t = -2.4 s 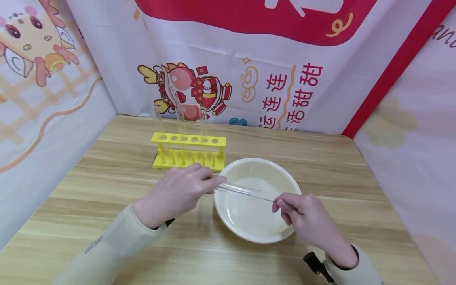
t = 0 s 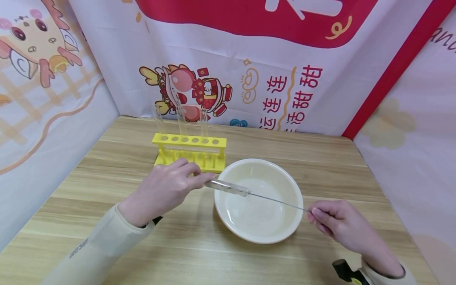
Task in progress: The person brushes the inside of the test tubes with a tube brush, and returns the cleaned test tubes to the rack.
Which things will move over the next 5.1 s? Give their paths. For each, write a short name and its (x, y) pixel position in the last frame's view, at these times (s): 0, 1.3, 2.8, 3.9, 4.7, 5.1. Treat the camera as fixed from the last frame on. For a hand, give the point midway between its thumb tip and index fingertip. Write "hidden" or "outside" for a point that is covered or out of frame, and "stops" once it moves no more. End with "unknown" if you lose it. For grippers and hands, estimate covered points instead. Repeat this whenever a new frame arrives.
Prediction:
clear glass test tube: (212, 184) (214, 188) (230, 197) (227, 193) (215, 188) (211, 185)
wire-handled tube brush: (272, 199) (270, 202) (240, 202) (247, 198) (258, 197) (263, 196)
left hand: (205, 180) (208, 186) (224, 192) (218, 197) (209, 190) (206, 188)
right hand: (308, 216) (305, 219) (275, 211) (284, 199) (295, 198) (299, 196)

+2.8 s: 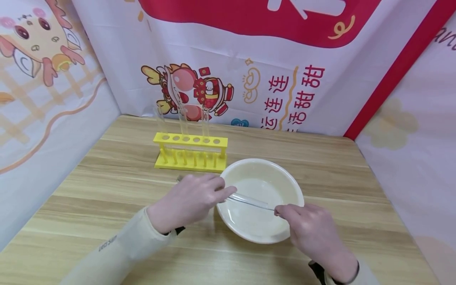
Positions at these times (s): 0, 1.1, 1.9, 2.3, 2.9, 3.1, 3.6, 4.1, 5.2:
clear glass test tube: (231, 196) (227, 192) (216, 187) (211, 184) (208, 181) (207, 180) (204, 180) (204, 181) (198, 160)
wire-handled tube brush: (241, 201) (248, 198) (259, 196) (263, 195) (267, 194) (269, 194) (271, 195) (274, 196) (296, 198)
left hand: (225, 192) (219, 196) (210, 189) (207, 187) (203, 184) (203, 183) (200, 183) (199, 184) (199, 163)
right hand: (276, 211) (285, 199) (296, 198) (300, 196) (304, 197) (306, 196) (307, 196) (308, 198) (339, 204)

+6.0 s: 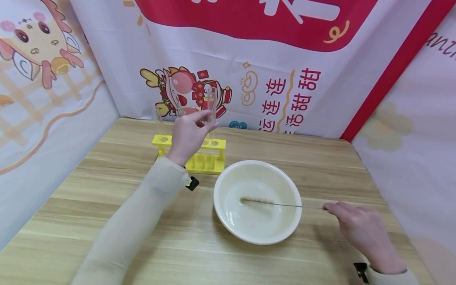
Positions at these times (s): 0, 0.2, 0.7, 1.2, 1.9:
clear glass test tube: (212, 113) (214, 116) (216, 127) (216, 137) (217, 140)

